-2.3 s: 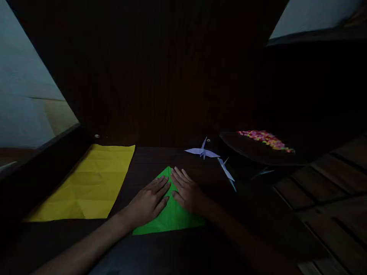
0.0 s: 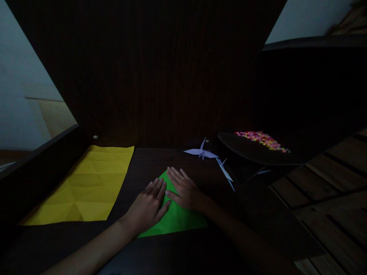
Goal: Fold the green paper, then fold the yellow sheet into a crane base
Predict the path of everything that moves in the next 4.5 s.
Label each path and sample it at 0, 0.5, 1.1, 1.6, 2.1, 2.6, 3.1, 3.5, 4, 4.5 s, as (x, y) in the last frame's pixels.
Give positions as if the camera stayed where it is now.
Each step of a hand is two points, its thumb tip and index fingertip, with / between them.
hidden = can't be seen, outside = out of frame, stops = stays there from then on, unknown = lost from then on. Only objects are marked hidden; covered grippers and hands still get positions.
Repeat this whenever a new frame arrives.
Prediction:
green origami paper: (170, 209) (170, 209) (171, 209) (170, 207) (167, 202) stops
left hand: (170, 203)/(168, 185) (167, 202)/(165, 189) (166, 201)/(164, 188) (165, 199)/(163, 186) (162, 195)/(160, 183) (166, 199)/(169, 186) (166, 199)/(171, 187) stops
right hand: (165, 193)/(165, 172) (165, 194)/(165, 172) (167, 192)/(166, 174) (167, 192)/(162, 182) (169, 193)/(164, 183) (173, 189)/(169, 180) (172, 188)/(169, 181) (176, 184)/(174, 182) (178, 183)/(180, 179) (178, 184)/(179, 179)

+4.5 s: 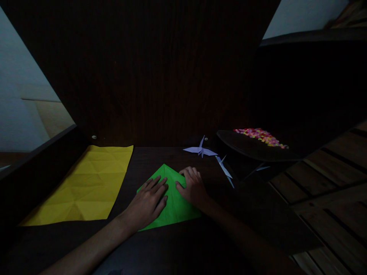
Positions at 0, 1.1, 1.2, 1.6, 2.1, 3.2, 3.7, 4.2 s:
green origami paper: (169, 200) (170, 201) (169, 202) (171, 205) (171, 205) (170, 208) (168, 211) (167, 211)
left hand: (166, 198)/(169, 188) (166, 198)/(169, 188) (166, 199)/(169, 188) (167, 200)/(170, 189) (168, 201)/(172, 189) (167, 201)/(167, 183) (156, 189)/(164, 185) (155, 190)/(166, 175)
right hand: (178, 182)/(179, 177) (180, 177)/(177, 176) (180, 178)/(177, 176) (178, 179)/(176, 177) (175, 185)/(172, 177) (177, 186)/(171, 185) (177, 187)/(172, 188) (174, 190)/(171, 190)

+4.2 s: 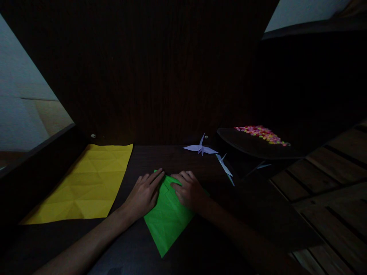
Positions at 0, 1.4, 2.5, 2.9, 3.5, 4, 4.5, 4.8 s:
left hand: (155, 188)/(166, 174) (155, 188)/(164, 177) (157, 186)/(161, 174) (158, 186)/(159, 172) (157, 185)/(160, 170) (158, 188)/(166, 175) (163, 191)/(168, 178) (162, 189)/(165, 177)
right hand: (174, 188)/(171, 188) (167, 197)/(164, 187) (165, 199)/(163, 189) (165, 199)/(163, 190) (164, 200)/(162, 190) (163, 201)/(163, 186) (163, 200)/(164, 184) (164, 197)/(166, 182)

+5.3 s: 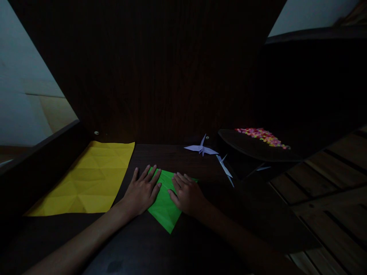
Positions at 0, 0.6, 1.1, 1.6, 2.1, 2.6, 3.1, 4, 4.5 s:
green origami paper: (167, 199) (167, 197) (166, 197) (167, 196) (168, 196) (168, 196) (168, 194) (166, 190) (168, 186)
right hand: (169, 190)/(170, 179) (164, 193)/(171, 176) (164, 196)/(167, 175) (167, 193)/(169, 174) (171, 187)/(171, 172) (179, 181)/(176, 169) (174, 183)/(178, 169) (170, 188)/(175, 171) (170, 189)/(177, 170)

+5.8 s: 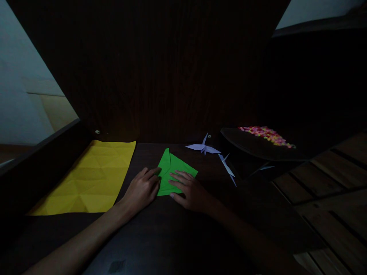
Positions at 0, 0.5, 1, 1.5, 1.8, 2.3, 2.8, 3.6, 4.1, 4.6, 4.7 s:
left hand: (158, 181)/(159, 184) (164, 188)/(168, 184) (163, 191)/(172, 187) (166, 193)/(171, 190) (166, 194)/(172, 189) (168, 203)/(174, 189) (169, 202)/(173, 186) (165, 195)/(174, 189) (165, 199)/(175, 187) (163, 202)/(174, 193) (162, 203)/(174, 194)
right hand: (171, 196)/(167, 183) (177, 200)/(175, 189) (175, 200)/(176, 197) (172, 201)/(173, 199) (171, 201)/(173, 201) (173, 202)/(174, 199) (176, 201)/(172, 196) (174, 192)/(176, 193) (172, 192)/(178, 192) stops

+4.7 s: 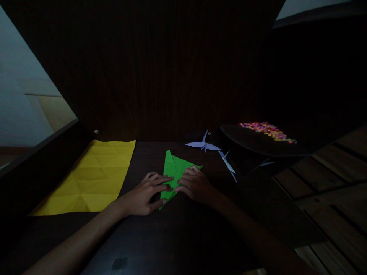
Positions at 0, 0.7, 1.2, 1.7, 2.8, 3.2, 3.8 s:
green origami paper: (175, 175) (174, 176) (175, 175) (175, 175) (170, 171) (161, 167) (162, 166)
left hand: (163, 201)/(175, 192) (164, 201)/(173, 199) (162, 202)/(172, 188) (159, 199)/(173, 192) (172, 196)/(174, 183) (168, 188)/(166, 176) (168, 189)/(167, 176)
right hand: (174, 190)/(180, 187) (173, 188)/(171, 179) (173, 189)/(172, 178) (173, 189)/(172, 178) (175, 182)/(173, 178) (174, 186)/(168, 181) (174, 189)/(167, 185)

